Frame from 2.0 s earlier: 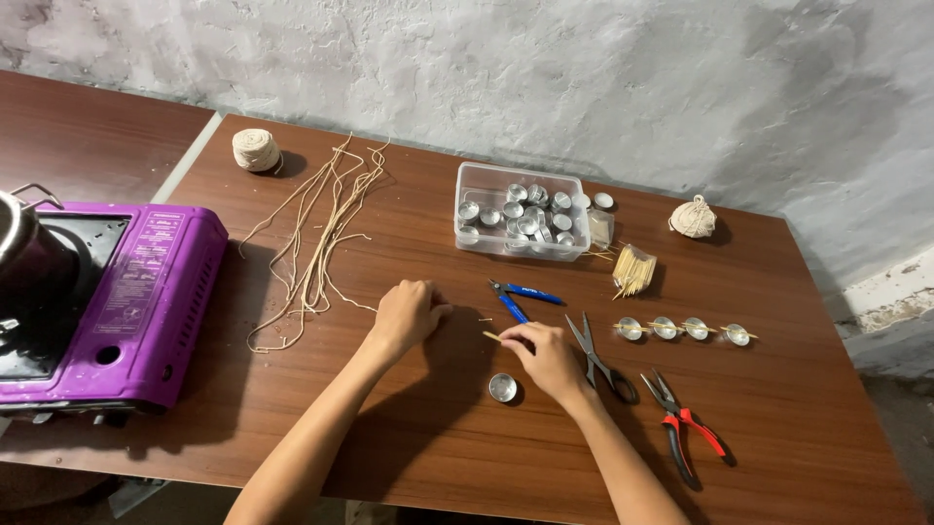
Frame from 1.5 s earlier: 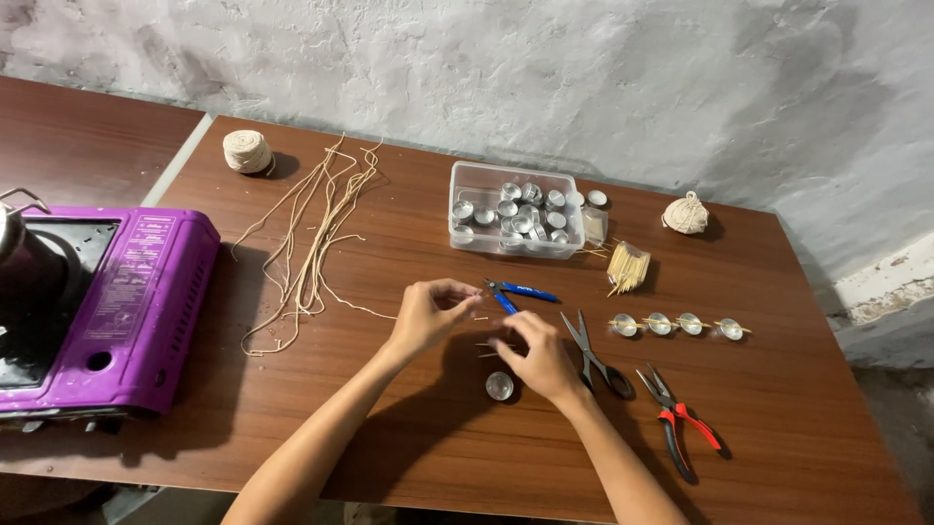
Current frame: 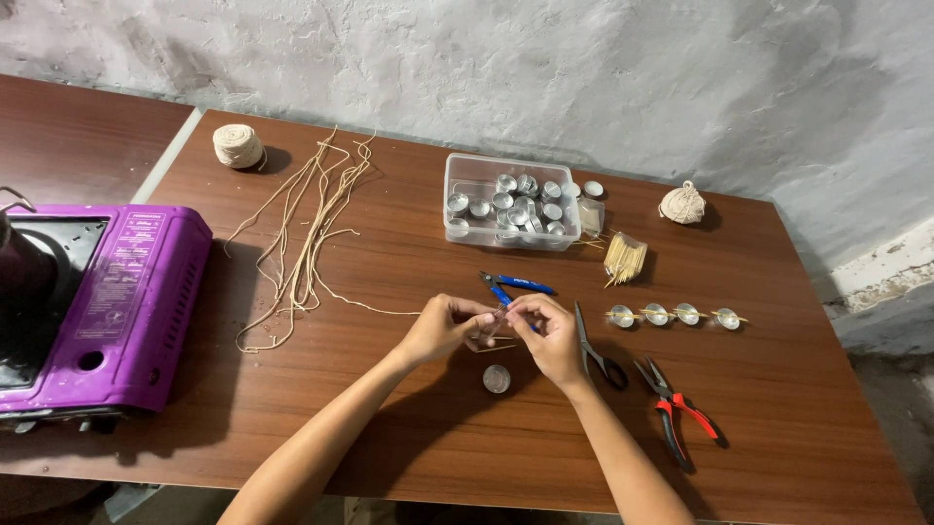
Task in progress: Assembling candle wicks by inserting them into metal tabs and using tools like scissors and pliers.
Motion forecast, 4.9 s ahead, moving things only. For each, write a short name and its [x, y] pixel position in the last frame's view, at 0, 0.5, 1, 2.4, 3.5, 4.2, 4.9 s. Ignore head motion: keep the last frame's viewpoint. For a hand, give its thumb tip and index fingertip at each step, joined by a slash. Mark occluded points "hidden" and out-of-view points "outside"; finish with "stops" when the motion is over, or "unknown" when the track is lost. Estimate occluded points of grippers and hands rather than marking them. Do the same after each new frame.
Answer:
blue-handled wire cutters: [508, 286] [508, 286] [508, 286] [508, 286] [507, 287] [531, 295] [497, 313]
loop of thin copper wire: [496, 315] [497, 313] [494, 301] [498, 313] [490, 299] [469, 277] [470, 277]
left hand: [496, 320]/[503, 314] [497, 330]/[506, 313] [494, 301]/[492, 288] [500, 321]/[500, 323] [493, 301]/[498, 299] [470, 280]/[473, 271] [464, 282]/[468, 273]
right hand: [509, 312]/[511, 312] [511, 313]/[513, 315] [506, 314]/[509, 319] [512, 312]/[505, 315] [521, 309]/[527, 288] [548, 295]/[509, 288] [505, 301]/[480, 331]

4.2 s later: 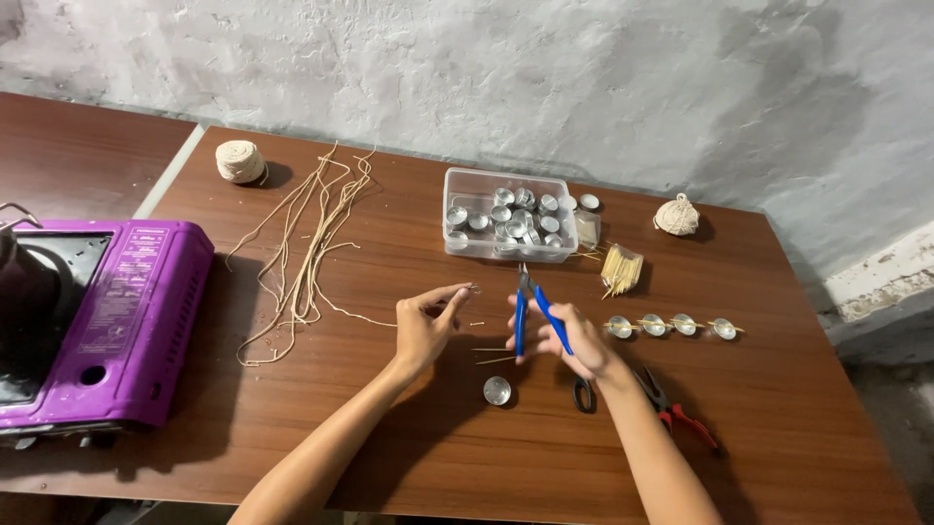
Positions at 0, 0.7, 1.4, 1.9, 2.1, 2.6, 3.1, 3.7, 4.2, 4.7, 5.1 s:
blue-handled wire cutters: [531, 306] [501, 323] [497, 321] [500, 322] [502, 321] [503, 318] [492, 316] [530, 304] [542, 302] stops
loop of thin copper wire: [470, 289] [473, 288] [472, 287] [472, 287] [472, 289] [473, 288] [456, 284] [422, 286] [418, 289] stops
short piece of copper wire: hidden hidden hidden hidden hidden hidden hidden hidden [486, 294] [472, 298] [466, 290]
left hand: [471, 292]/[474, 283] [466, 294]/[469, 284] [466, 292]/[468, 282] [464, 294]/[465, 283] [465, 294]/[466, 284] [467, 294]/[467, 283] [456, 286]/[455, 277] [421, 291]/[417, 285] [431, 297]/[433, 282] [474, 297]/[472, 294] [462, 288]/[461, 292]
right hand: [548, 305]/[510, 299] [506, 311]/[481, 342] [499, 312]/[482, 340] [499, 312]/[475, 340] [500, 310]/[477, 340] [498, 311]/[482, 341] [494, 303]/[483, 333] [525, 310]/[550, 300] [486, 294]/[491, 290] [474, 307]/[480, 309] [493, 341]/[498, 321]

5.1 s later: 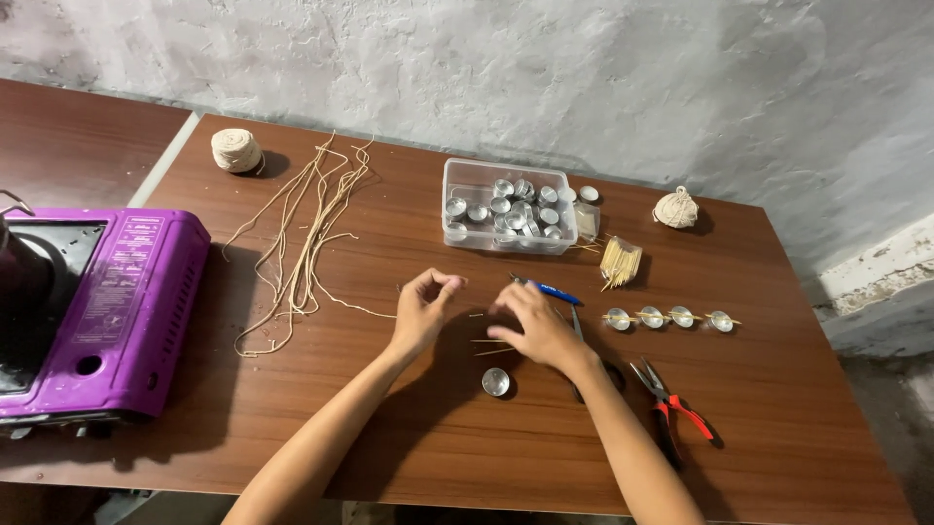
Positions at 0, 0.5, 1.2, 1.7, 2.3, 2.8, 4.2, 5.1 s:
pair of wooden toothpicks: [492, 347] [488, 345] [489, 337] [504, 328] stops
short piece of copper wire: [466, 283] [482, 300] [481, 305] [500, 319] [497, 314] [495, 314] [494, 316] [497, 322]
left hand: [461, 281]/[461, 285] [484, 306]/[480, 298] [481, 313]/[478, 304] [504, 325]/[501, 315] [500, 318]/[495, 308] [499, 322]/[490, 311] [497, 326]/[493, 312] [498, 333]/[497, 315]
right hand: [492, 334]/[497, 314] [499, 360]/[504, 343] [490, 357]/[507, 340] [501, 330]/[497, 329] [502, 324]/[501, 318] [500, 321]/[492, 310] [503, 322]/[495, 311] [499, 326]/[496, 317]

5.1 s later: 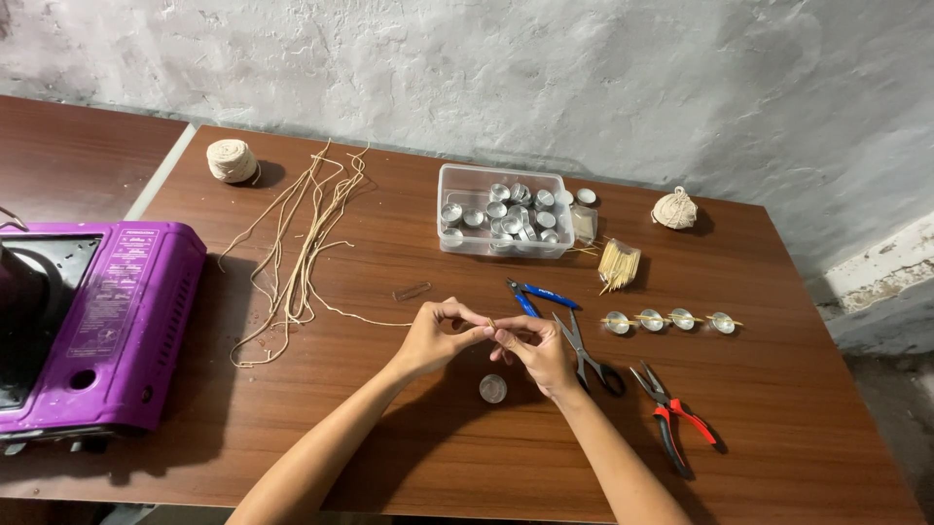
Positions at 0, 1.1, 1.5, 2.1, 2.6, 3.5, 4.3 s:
left hand: [493, 338]/[491, 321] [468, 324]/[467, 331] [484, 328]/[481, 326] [486, 344]/[476, 318] [479, 328]/[477, 326] [483, 343]/[471, 324] [487, 336]/[479, 312]
right hand: [494, 331]/[491, 322] [499, 343]/[489, 342] [500, 327]/[490, 329] [491, 346]/[492, 344] [500, 326]/[488, 325] [493, 344]/[490, 344] [501, 321]/[493, 320]

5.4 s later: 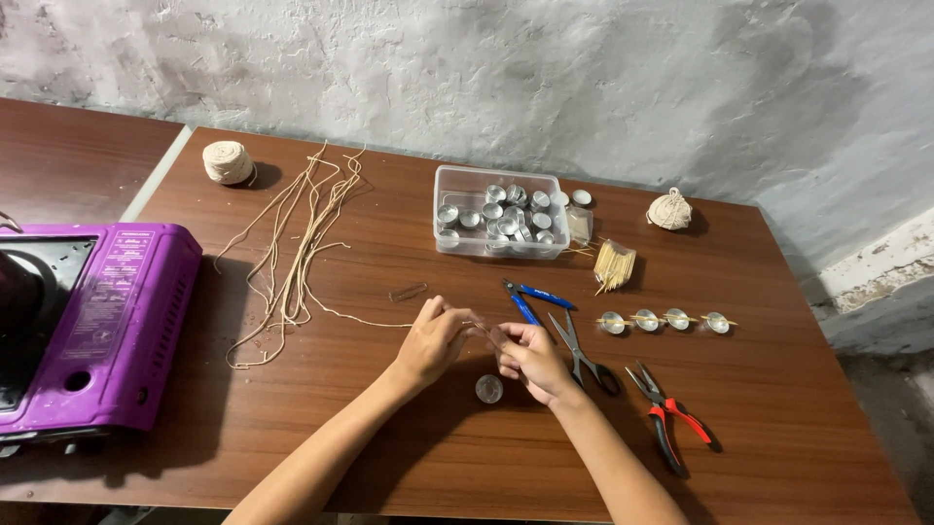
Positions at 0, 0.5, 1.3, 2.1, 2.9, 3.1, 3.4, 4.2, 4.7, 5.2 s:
red and black needle-nose pliers: [664, 410] [664, 410] [664, 410] [670, 409] [653, 400] [587, 389] [542, 368] [526, 358] stops
pair of wooden toothpicks: [492, 340] [489, 346] [488, 333] [479, 308] [492, 321] [498, 325] [501, 329] [493, 318] stops
left hand: [477, 325]/[477, 320] [476, 333]/[478, 329] [489, 328]/[482, 311] [477, 311]/[487, 304] [489, 321]/[496, 322] [493, 324]/[501, 328] [495, 328]/[505, 331] [491, 322]/[496, 323] stops
right hand: [490, 334]/[482, 334] [484, 342]/[482, 350] [488, 332]/[485, 330] [657, 434]/[689, 403] [666, 414]/[649, 402] [599, 400]/[576, 387] [551, 388]/[548, 386] [525, 377]/[530, 384] stops

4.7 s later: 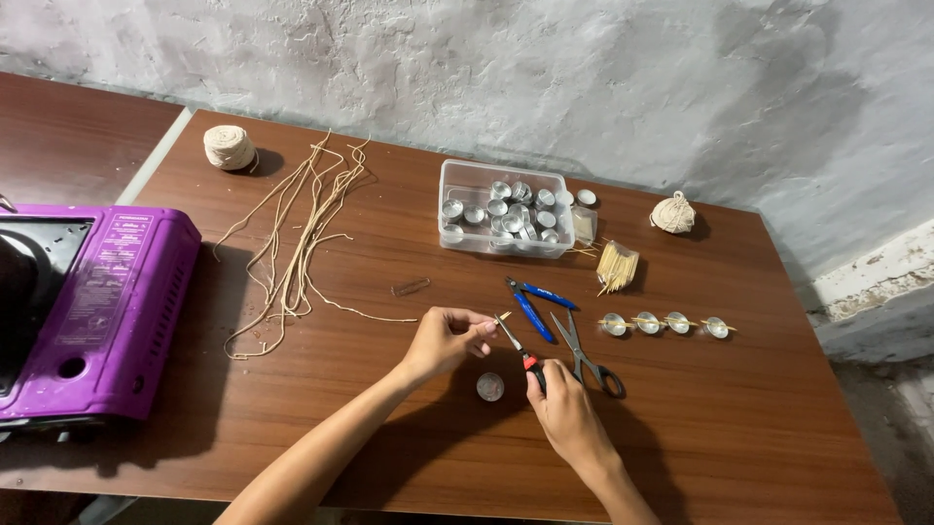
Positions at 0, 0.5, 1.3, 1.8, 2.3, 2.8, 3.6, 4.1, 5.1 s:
right hand: [529, 378]/[535, 386] [527, 377]/[535, 381] [526, 377]/[534, 352] [526, 377]/[534, 375] [528, 372]/[532, 370] [533, 374]/[536, 365] [530, 376]/[535, 377] [530, 375]/[538, 357] [529, 373]/[542, 340]

